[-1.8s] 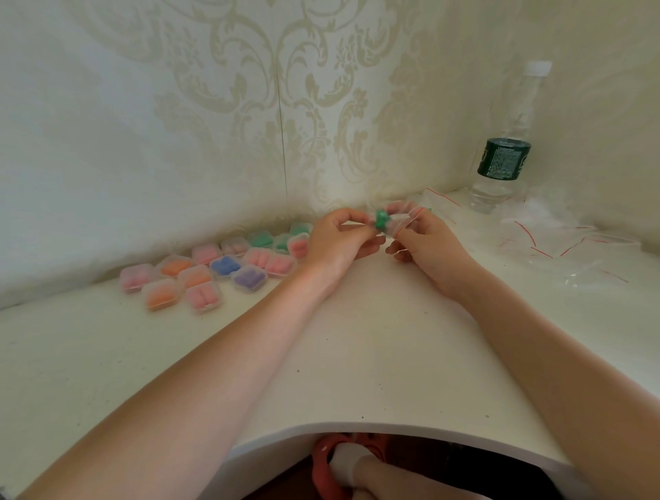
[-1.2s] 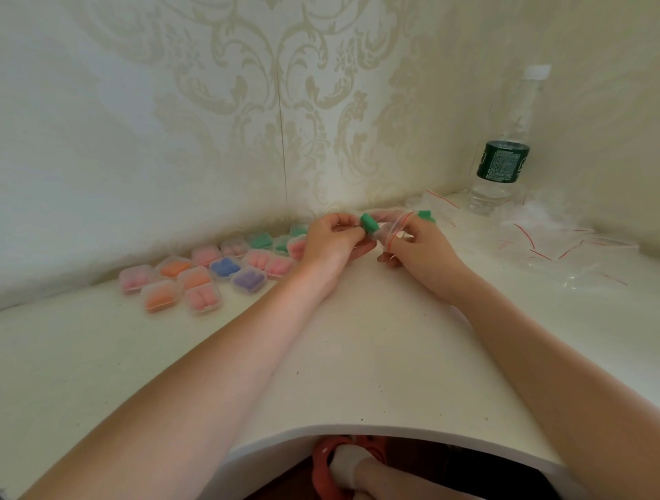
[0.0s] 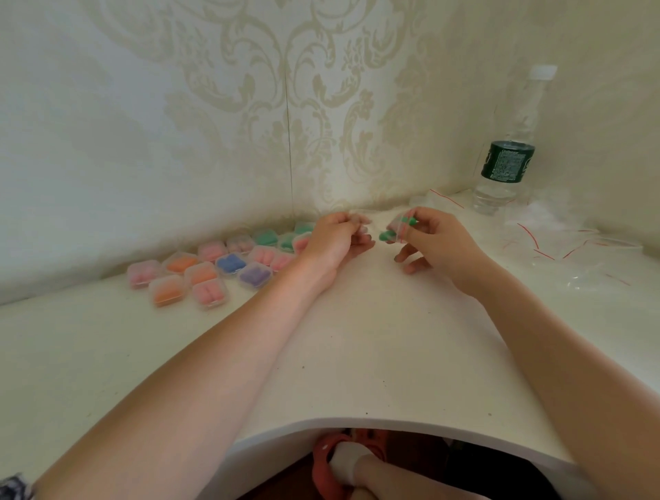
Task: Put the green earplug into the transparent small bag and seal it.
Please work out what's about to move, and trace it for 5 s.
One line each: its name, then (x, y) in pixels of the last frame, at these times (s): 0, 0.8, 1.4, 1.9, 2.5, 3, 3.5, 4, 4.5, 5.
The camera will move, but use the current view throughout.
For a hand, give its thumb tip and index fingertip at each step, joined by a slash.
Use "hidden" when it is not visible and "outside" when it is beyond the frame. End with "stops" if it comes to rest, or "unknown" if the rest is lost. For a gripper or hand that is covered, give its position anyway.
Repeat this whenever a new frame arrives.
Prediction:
pair of green earplugs: (390, 235) (417, 206) (397, 216) (423, 239) (429, 233) (429, 233) (411, 235) (398, 234) (408, 231) (414, 238)
small clear zip bag with red line: (379, 226) (371, 225) (383, 229) (391, 243) (399, 255) stops
small clear plastic case: hidden hidden hidden hidden hidden hidden (378, 232) (356, 222) (358, 228) (365, 220)
left hand: (358, 224)/(371, 223) (351, 226)/(348, 219) (363, 211)/(354, 217) (367, 220)/(361, 213) (447, 212)/(440, 185) (412, 210)/(429, 211) (372, 237)/(386, 219) (363, 214)/(368, 204) (363, 210)/(376, 214) (378, 224)/(375, 209)
right hand: (392, 226)/(389, 227) (412, 206)/(411, 209) (400, 218)/(399, 222) (418, 236)/(422, 245) (428, 234)/(446, 215) (431, 235)/(439, 229) (417, 240)/(420, 236) (385, 238)/(394, 238) (402, 241)/(396, 239) (428, 247)/(401, 245)

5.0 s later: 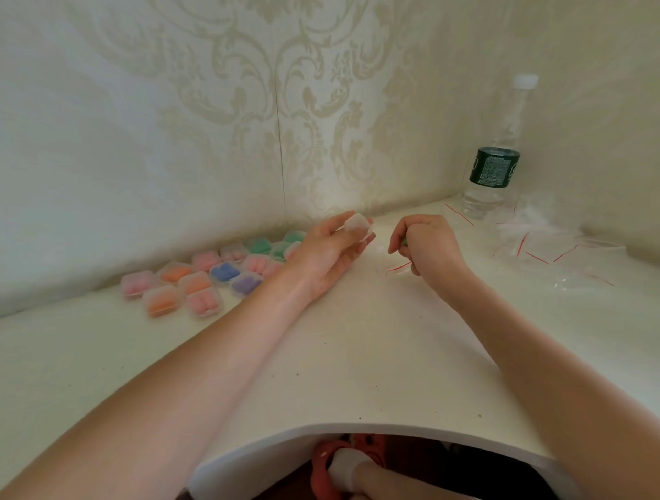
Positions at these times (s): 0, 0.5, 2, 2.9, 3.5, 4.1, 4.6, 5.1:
pair of green earplugs: (404, 243) hidden (379, 256) (417, 226) (387, 216) (372, 246) (373, 243) (364, 246)
small clear plastic case: (357, 227) (366, 227) (368, 242) (375, 244) (368, 245) (371, 252) (372, 252) (367, 247)
left hand: (369, 231)/(366, 216) (390, 231)/(373, 218) (354, 229)/(361, 242) (381, 239)/(390, 237) (368, 225)/(370, 241) (366, 240)/(387, 252) (372, 252)/(388, 254) (364, 245)/(386, 252)
right hand: (418, 252)/(391, 251) (395, 218)/(399, 247) (371, 231)/(373, 252) (393, 214)/(387, 223) (382, 219)/(386, 210) (375, 256)/(369, 243) (372, 251)/(360, 235) (370, 233)/(384, 239)

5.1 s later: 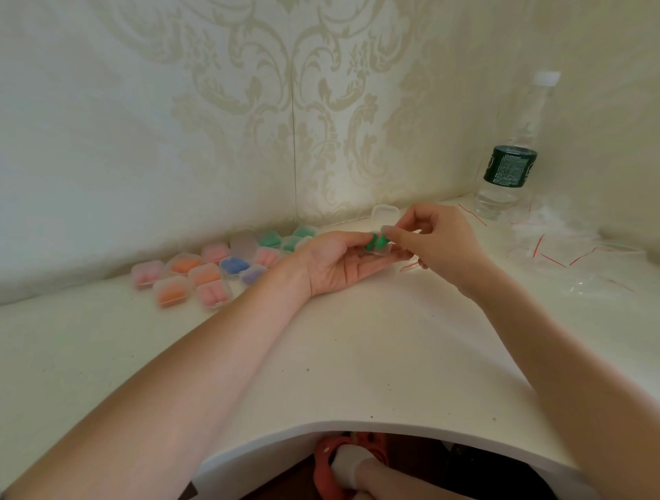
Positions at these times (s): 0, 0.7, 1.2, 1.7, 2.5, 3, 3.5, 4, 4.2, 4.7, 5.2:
pair of green earplugs: (376, 242) (381, 241) (372, 245) (352, 215) (341, 242) (341, 242) (341, 242) (341, 242) (341, 242) hidden hidden
pair of green earplugs: (446, 223) (446, 223) (446, 223) (446, 223) (446, 223) (446, 223) (446, 223) (446, 223) (446, 223) (421, 200) (381, 222)
small clear zip bag with red line: (402, 259) (402, 259) (402, 259) (402, 259) (461, 219) (535, 236) stops
small clear zip bag with red line: (465, 215) (465, 215) (465, 215) (465, 215) (465, 215) (465, 215) (465, 215) (465, 215) (465, 215) (425, 195) (382, 225)
small clear plastic case: (378, 243) (381, 241) (373, 245) (347, 212) (341, 242) (341, 242) (341, 242) (341, 242) (341, 242) hidden hidden
small clear plastic case: hidden hidden hidden hidden hidden hidden (432, 237) (383, 240) (387, 253) hidden hidden
left hand: (375, 242)/(397, 250) (375, 228)/(397, 245) (374, 241)/(390, 238) (350, 203)/(337, 201) (427, 237)/(441, 191) (454, 228)/(460, 210) (434, 243)/(431, 227) (387, 250)/(387, 218) (390, 251)/(387, 232) (411, 234)/(380, 199) (389, 227)/(370, 216)
right hand: (383, 229)/(397, 236) (400, 205)/(399, 194) (370, 254)/(366, 232) (412, 215)/(404, 206) (476, 207)/(454, 199) (528, 238)/(524, 236) (457, 242)/(439, 215) (378, 240)/(379, 236) (438, 225)/(440, 202) (438, 204)/(433, 193) (401, 197)/(392, 200)

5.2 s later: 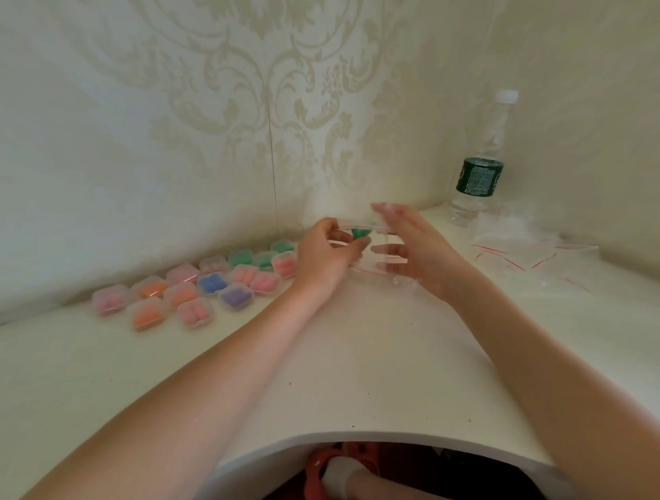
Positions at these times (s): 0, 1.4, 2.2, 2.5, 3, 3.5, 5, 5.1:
pair of green earplugs: (360, 234) (362, 235) hidden hidden hidden (373, 219) (373, 231) (376, 235)
small clear zip bag with red line: (361, 237) (351, 240) (358, 239) (361, 236) (380, 232) (381, 221) (376, 229) (379, 231)
left hand: (367, 238)/(349, 228) (351, 224)/(333, 227) (370, 229)/(368, 235) (363, 232)/(369, 238) (376, 241)/(374, 252) (352, 213)/(349, 217) (355, 229)/(353, 230) (355, 230)/(355, 231)
right hand: (378, 210)/(369, 212) (447, 205)/(456, 196) (372, 240)/(377, 241) (363, 239)/(376, 245) (404, 230)/(404, 223) (401, 237)/(383, 201) (373, 215)/(367, 228) (377, 219)/(371, 229)

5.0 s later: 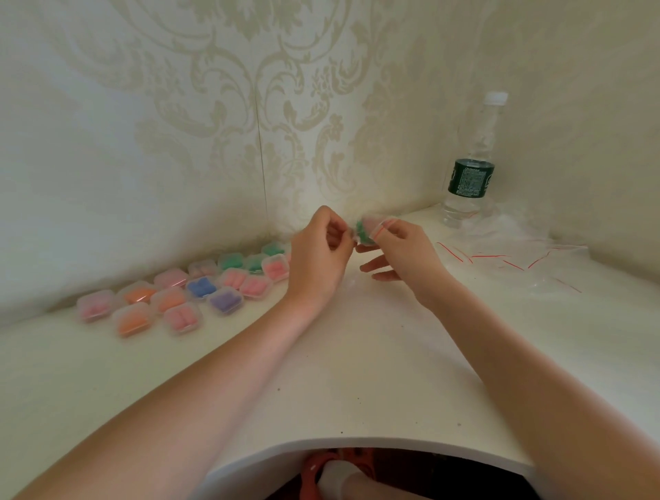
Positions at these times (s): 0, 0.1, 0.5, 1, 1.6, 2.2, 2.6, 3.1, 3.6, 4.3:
pair of green earplugs: (364, 233) (367, 237) (367, 244) (363, 238) (371, 226) (412, 209) (403, 241) (377, 262) (392, 239) hidden
small clear zip bag with red line: (367, 231) (370, 233) (370, 235) (350, 237) (356, 229) (347, 227) (361, 240) (336, 233) stops
small clear plastic case: (350, 280) (350, 280) (350, 280) (350, 280) (350, 280) (350, 280) (350, 280) (350, 280) (354, 232) (340, 244)
left hand: (345, 231)/(343, 232) (346, 232)/(346, 233) (347, 237)/(348, 238) (323, 229)/(322, 232) (335, 247)/(348, 230) (319, 231)/(318, 226) (333, 235)/(324, 227) (321, 216)/(313, 215) (351, 222)/(366, 230) (360, 258)/(338, 219)
right hand: (363, 217)/(357, 230) (368, 221)/(362, 231) (359, 234)/(357, 239) (363, 241)/(354, 233) (378, 224)/(370, 223) (423, 200)/(413, 206) (406, 244)/(403, 234) (339, 274)/(345, 263) (352, 236)/(350, 212) (362, 235)/(354, 237)

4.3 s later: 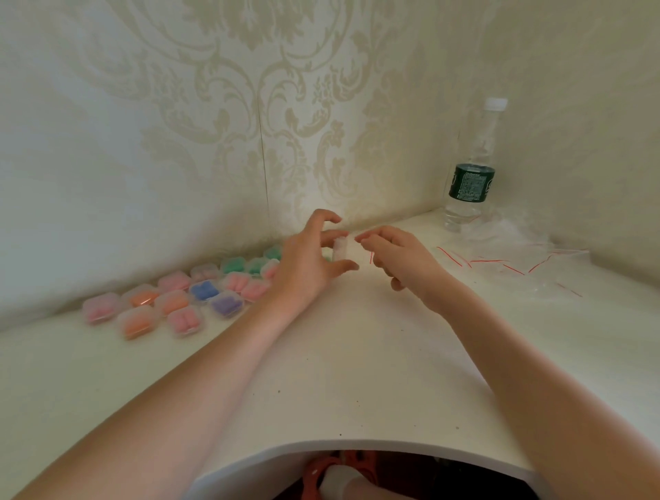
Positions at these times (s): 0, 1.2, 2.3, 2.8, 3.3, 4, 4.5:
pair of green earplugs: hidden (389, 252) (376, 230) (363, 252) (358, 258) (355, 259) (354, 254)
small clear plastic case: (340, 248) (353, 244) (360, 250) (361, 253) (357, 256) stops
left hand: (361, 262)/(338, 224) (354, 237)/(361, 237) (356, 250)/(368, 247) (355, 250)/(367, 248) (358, 248)/(370, 247) (356, 253)/(369, 253) (354, 246)/(364, 251)
right hand: (362, 239)/(354, 241) (356, 237)/(351, 227) (364, 233)/(372, 230) (363, 238)/(352, 232) (354, 243)/(364, 245) (351, 245)/(362, 248) (370, 223)/(370, 228)

